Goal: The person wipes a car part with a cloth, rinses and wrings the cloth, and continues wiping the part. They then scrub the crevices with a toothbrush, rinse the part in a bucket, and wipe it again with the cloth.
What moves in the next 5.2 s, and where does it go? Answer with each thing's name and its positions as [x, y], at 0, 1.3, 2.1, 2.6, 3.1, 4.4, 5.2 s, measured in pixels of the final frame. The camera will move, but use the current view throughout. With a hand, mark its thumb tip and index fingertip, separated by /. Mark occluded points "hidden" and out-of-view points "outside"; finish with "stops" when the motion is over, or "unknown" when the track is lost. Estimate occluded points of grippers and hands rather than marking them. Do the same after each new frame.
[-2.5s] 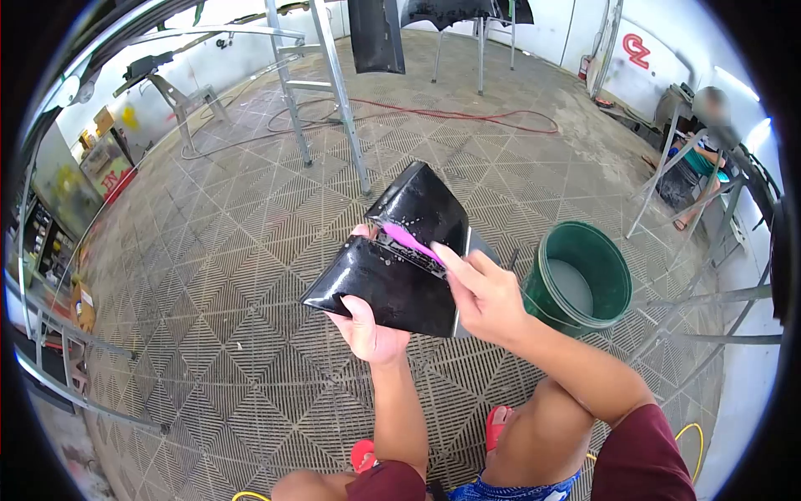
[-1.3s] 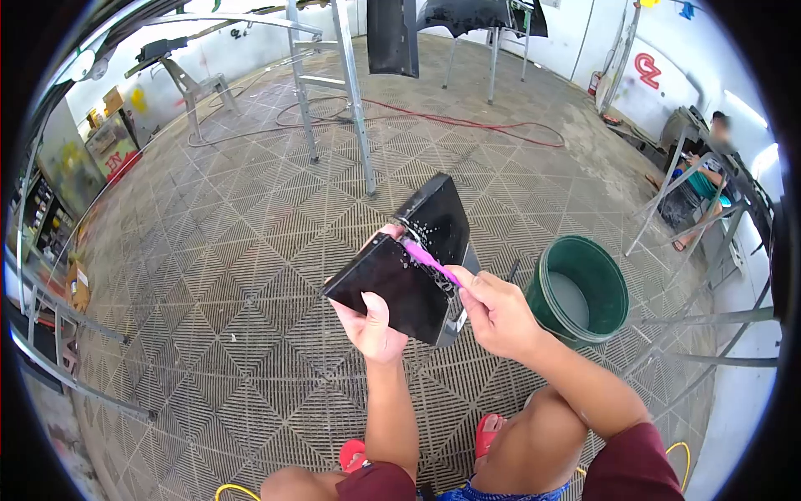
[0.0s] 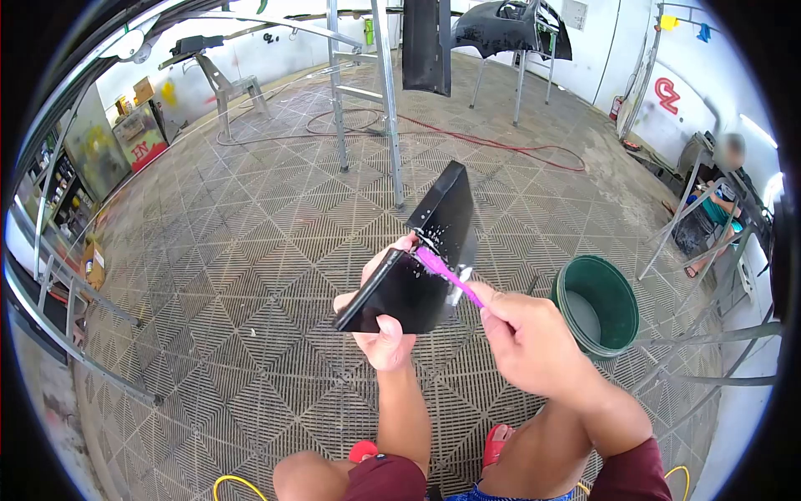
black and chrome car trim panel: [423, 263] [447, 262] [464, 288] [470, 285] [497, 294] [503, 252] [503, 241]
pink toothbrush: [454, 279] [444, 265] [588, 424] [592, 407] stops
left hand: [382, 322]/[366, 276] [361, 282]/[384, 232] [402, 271]/[391, 237] [422, 239]/[425, 222] [497, 218]/[491, 215] [506, 200]/[499, 189] [490, 190]/[482, 173]
right hand: [492, 316]/[473, 277] [485, 297]/[472, 263] [600, 434]/[599, 432] [578, 296]/[579, 298] [544, 230]/[536, 238] [589, 270]/[587, 279] [585, 238]/[579, 245]

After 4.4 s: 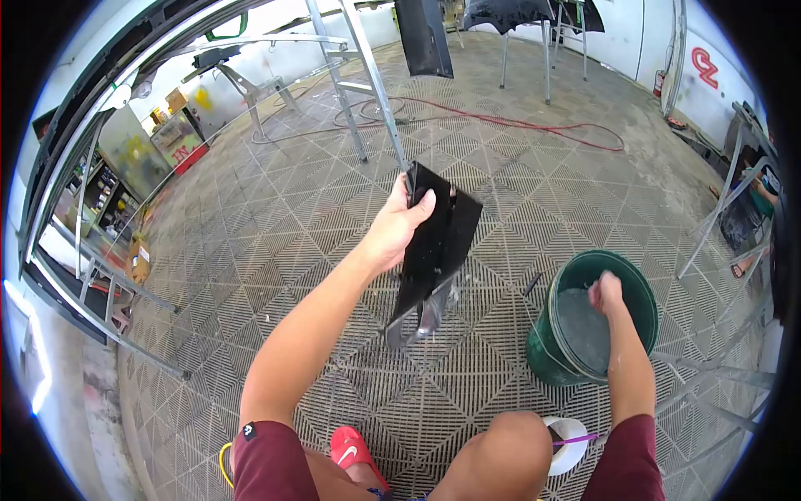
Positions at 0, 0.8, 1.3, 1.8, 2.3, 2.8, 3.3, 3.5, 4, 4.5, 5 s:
black and chrome car trim panel: [434, 250] [428, 239] [401, 241] [392, 238] [357, 230] [352, 222] [374, 225] [389, 238] [408, 248] [413, 237] [412, 255]
left hand: [433, 190]/[431, 177] [400, 182]/[401, 163] [339, 178]/[350, 162] [330, 175]/[346, 168] [262, 173]/[283, 159] [230, 184]/[260, 155] [300, 182]/[322, 172] [347, 210]/[356, 199] [369, 218]/[378, 214] [368, 213]/[386, 213] [376, 221]/[392, 230]
right hand: [603, 268]/[599, 279] [586, 229]/[578, 238] [584, 259]/[584, 264] [401, 250]/[401, 219] [426, 277]/[457, 224] [427, 268]/[459, 231] [421, 262]/[463, 239] [430, 259]/[469, 244] [445, 257]/[470, 254] [466, 252]/[490, 245] [571, 285]/[568, 292]

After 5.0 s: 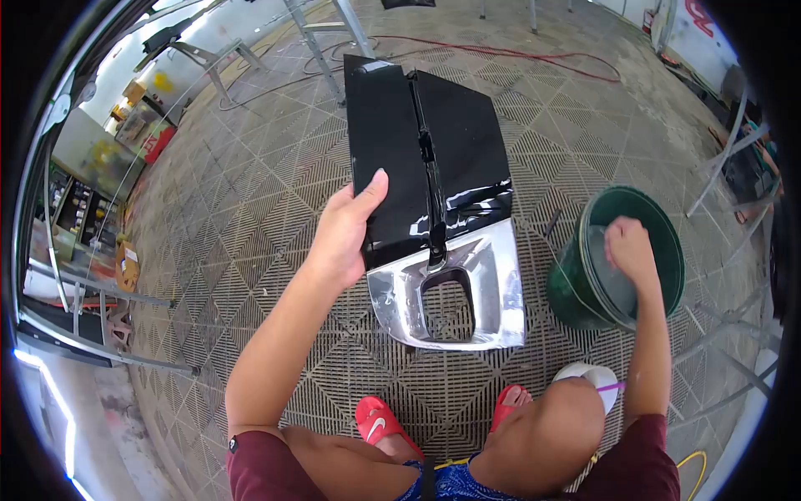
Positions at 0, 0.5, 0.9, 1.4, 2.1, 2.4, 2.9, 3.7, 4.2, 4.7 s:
black and chrome car trim panel: [436, 207] [425, 203] [452, 232] [430, 189] [399, 141] [382, 94] [394, 115] [426, 185] [391, 185] [368, 198]
left hand: [383, 168]/[404, 176] [407, 181]/[412, 184] [424, 190]/[429, 197] [383, 167]/[398, 170] [334, 141]/[362, 138] [366, 184]/[382, 187] [292, 161]/[305, 165] [341, 180]/[330, 173] [286, 185]/[273, 193] [241, 226]/[242, 204]
right hand: [607, 229]/[602, 236] [605, 210]/[600, 218] [605, 167]/[595, 176] [596, 198]/[590, 208] [427, 98]/[447, 109] [397, 84]/[414, 97] [598, 171]/[591, 184] [585, 148]/[568, 144] [512, 163]/[515, 140] [520, 149]/[513, 143]

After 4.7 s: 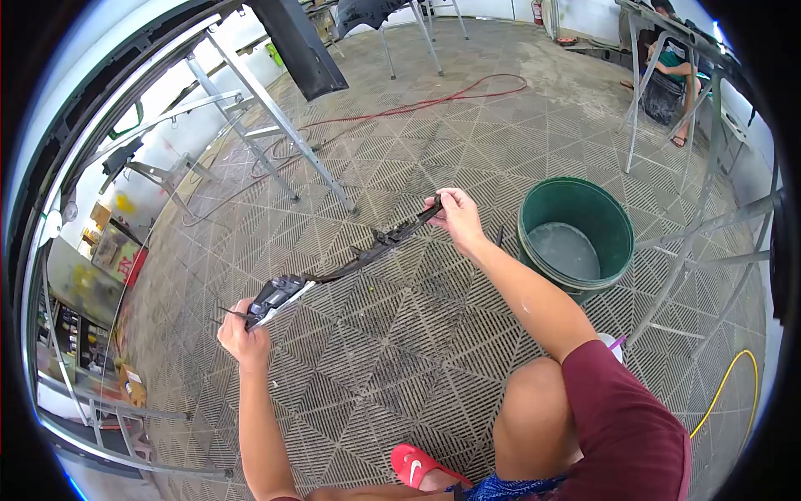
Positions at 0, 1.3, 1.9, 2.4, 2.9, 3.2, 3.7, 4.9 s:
black and chrome car trim panel: [338, 268] [324, 258] [354, 243] [373, 254] [367, 250] [416, 264] [364, 295] hidden
left hand: [248, 312]/[246, 294] [278, 302]/[298, 311] [299, 284]/[317, 295] [297, 276]/[311, 287] [330, 252]/[323, 259] [381, 290]/[385, 296] [373, 344]/[351, 335] unknown
right hand: [441, 191]/[434, 189] [543, 212]/[548, 213] [358, 217]/[377, 175] [509, 191]/[513, 185] [524, 208]/[519, 217] [356, 211]/[357, 223] [462, 327]/[489, 339] unknown

